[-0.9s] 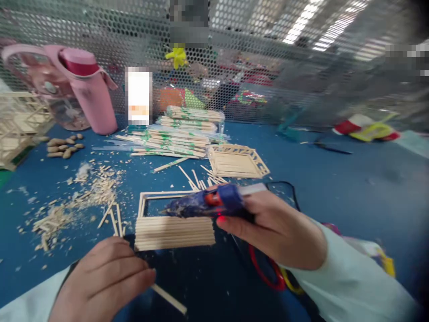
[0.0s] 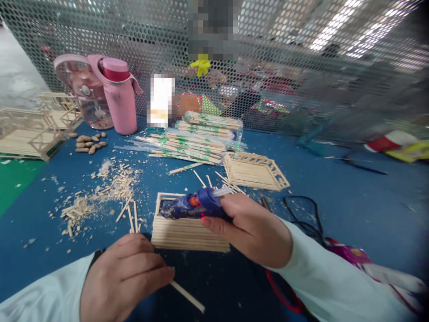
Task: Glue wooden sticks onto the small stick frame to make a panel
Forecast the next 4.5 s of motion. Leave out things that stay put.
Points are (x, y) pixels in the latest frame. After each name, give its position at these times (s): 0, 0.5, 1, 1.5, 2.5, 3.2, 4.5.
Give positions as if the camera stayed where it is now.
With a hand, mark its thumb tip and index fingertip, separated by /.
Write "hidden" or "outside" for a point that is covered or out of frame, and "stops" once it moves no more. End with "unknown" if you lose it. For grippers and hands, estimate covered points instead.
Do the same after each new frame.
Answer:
blue hot glue gun: (200, 205) (292, 175) (254, 184) (255, 181) (258, 186) stops
thin wooden stick: (177, 286) (190, 245) (199, 219) (198, 220) hidden hidden hidden
left hand: (151, 286)/(176, 273) (154, 237)/(175, 233) (195, 214)/(199, 220) (197, 215)/(202, 227) (160, 240)/(152, 200) (157, 240)/(166, 211) (147, 232)/(151, 204)
right hand: (202, 213)/(204, 217) (284, 185)/(277, 180) (265, 191)/(257, 179) (266, 190)/(256, 179) (192, 265)/(189, 220) (218, 266)/(228, 200) (248, 222)/(238, 211)

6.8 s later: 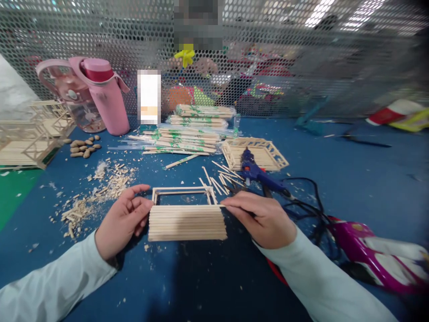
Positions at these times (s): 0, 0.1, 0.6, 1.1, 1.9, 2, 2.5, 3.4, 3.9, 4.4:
blue-handled cutting pliers: hidden hidden hidden hidden hidden hidden hidden (323, 205) (282, 172) (316, 185)
thin wooden stick: (188, 207) (188, 206) (201, 207) (199, 207) (200, 208) (206, 203) (215, 217) (244, 261) (229, 238) (243, 254)
left hand: (154, 196)/(149, 190) (144, 195)/(144, 187) (198, 231)/(205, 214) (199, 231)/(205, 214) (197, 234)/(203, 211) (201, 233)/(207, 206) (217, 230)/(213, 236) (236, 262)/(239, 264) (223, 240)/(234, 253) (235, 253)/(230, 265)
right hand: (230, 204)/(220, 206) (230, 204)/(220, 206) (230, 206)/(219, 208) (224, 205)/(216, 208) (228, 204)/(221, 207) (233, 207)/(223, 207) (233, 238)/(213, 228) outside/(371, 299) unknown

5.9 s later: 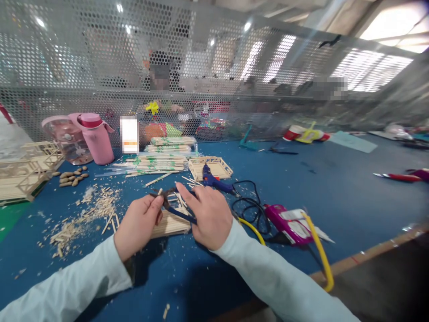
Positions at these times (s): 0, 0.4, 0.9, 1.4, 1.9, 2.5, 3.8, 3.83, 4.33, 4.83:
blue hot glue gun: (212, 179) (212, 179) (212, 179) (212, 179) (212, 179) (212, 179) (212, 179) (212, 179) (212, 180) (226, 165)
blue-handled cutting pliers: (176, 203) (203, 194) (191, 194) stops
thin wooden stick: (158, 197) (153, 207) (146, 220) (162, 204) (160, 208) (159, 210) stops
left hand: (164, 195)/(158, 219) (162, 209)/(173, 197) (169, 219)/(177, 191) (117, 187)/(119, 176) (136, 201)/(133, 201) (139, 203)/(135, 203) (167, 232)/(174, 218) stops
right hand: (193, 219)/(176, 186) (210, 211)/(205, 184) (188, 216)/(184, 200) (188, 197)/(185, 201) (183, 203)/(178, 207) (182, 202)/(176, 202) (185, 201)/(178, 204) (187, 199)/(180, 201) (217, 188)/(211, 175) (218, 173)/(219, 175)

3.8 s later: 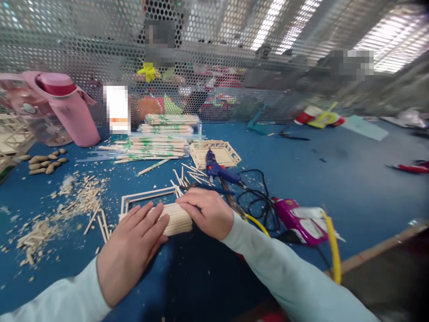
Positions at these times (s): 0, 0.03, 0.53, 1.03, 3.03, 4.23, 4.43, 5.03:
blue hot glue gun: (217, 169) (217, 169) (217, 167) (238, 152) (210, 183) (185, 178) (224, 154) (214, 167)
thin wooden stick: (154, 209) (154, 209) (155, 208) (153, 208) (135, 250) (137, 246) (133, 212) (161, 205)
left hand: (164, 234)/(172, 217) (164, 234)/(172, 217) (164, 232)/(170, 216) (162, 233)/(172, 218) (117, 259)/(134, 244) (113, 257)/(133, 244) (112, 226)/(130, 214) (155, 201)/(163, 210)
right hand: (186, 198)/(178, 200) (189, 195)/(180, 196) (222, 177)/(215, 161) (228, 161)/(228, 163) (209, 189)/(208, 194) (183, 184)/(182, 191) (220, 161)/(214, 153) (218, 170)/(214, 162)

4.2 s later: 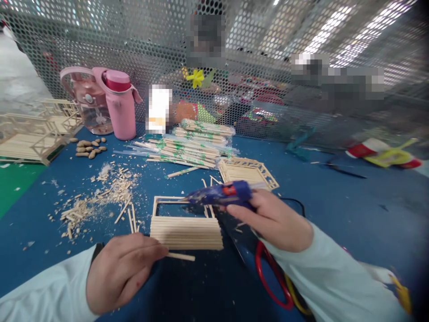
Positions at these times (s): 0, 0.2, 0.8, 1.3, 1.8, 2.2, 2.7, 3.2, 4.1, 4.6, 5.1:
blue hot glue gun: (225, 195) (271, 178) (248, 186) (245, 186) (250, 188) (258, 190) stops
thin wooden stick: (169, 255) (171, 219) (192, 215) (192, 217) hidden hidden hidden hidden hidden hidden hidden
left hand: (144, 259)/(167, 252) (151, 228)/(169, 221) (188, 211)/(193, 221) (187, 211)/(197, 225) (149, 194)/(148, 183) (156, 240)/(150, 201) (155, 237)/(149, 200) (192, 260)/(199, 223) (199, 250)/(202, 222) (148, 224)/(145, 219) (166, 247)/(149, 253)
right hand: (226, 202)/(219, 208) (267, 185)/(258, 173) (253, 192)/(249, 182) (251, 193)/(246, 182) (264, 197)/(253, 183) (180, 269)/(183, 218) (187, 244)/(182, 216) (207, 259)/(226, 205) (203, 252)/(211, 210) (216, 226)/(222, 243) (207, 234)/(221, 251)

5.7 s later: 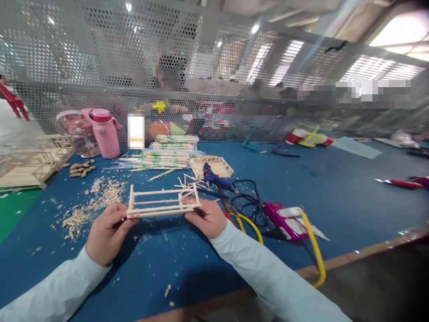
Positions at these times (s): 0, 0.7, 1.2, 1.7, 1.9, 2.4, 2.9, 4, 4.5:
wooden stick frame with slatted panel: (164, 202) (162, 215) stops
pair of chopsticks in plastic sleeve: hidden hidden hidden (113, 212) (122, 189) (193, 209) hidden (175, 188) (222, 165)
pair of chopsticks in plastic sleeve: hidden hidden hidden hidden hidden hidden hidden (129, 188) (215, 169)
left hand: (136, 216)/(139, 217) (137, 210)/(132, 226) (129, 203)/(129, 203) (108, 193)/(128, 195) (152, 210)/(164, 211) (175, 245)/(169, 278) (117, 185)/(123, 182) (144, 190)/(145, 215) (147, 228)/(143, 259)
right hand: (185, 213)/(180, 203) (198, 179)/(197, 181) (172, 163)/(173, 158) (143, 258)/(144, 267) (148, 235)/(150, 255) (202, 156)/(174, 194) (168, 167)/(170, 163) (150, 194)/(162, 207) (220, 142)/(218, 145)

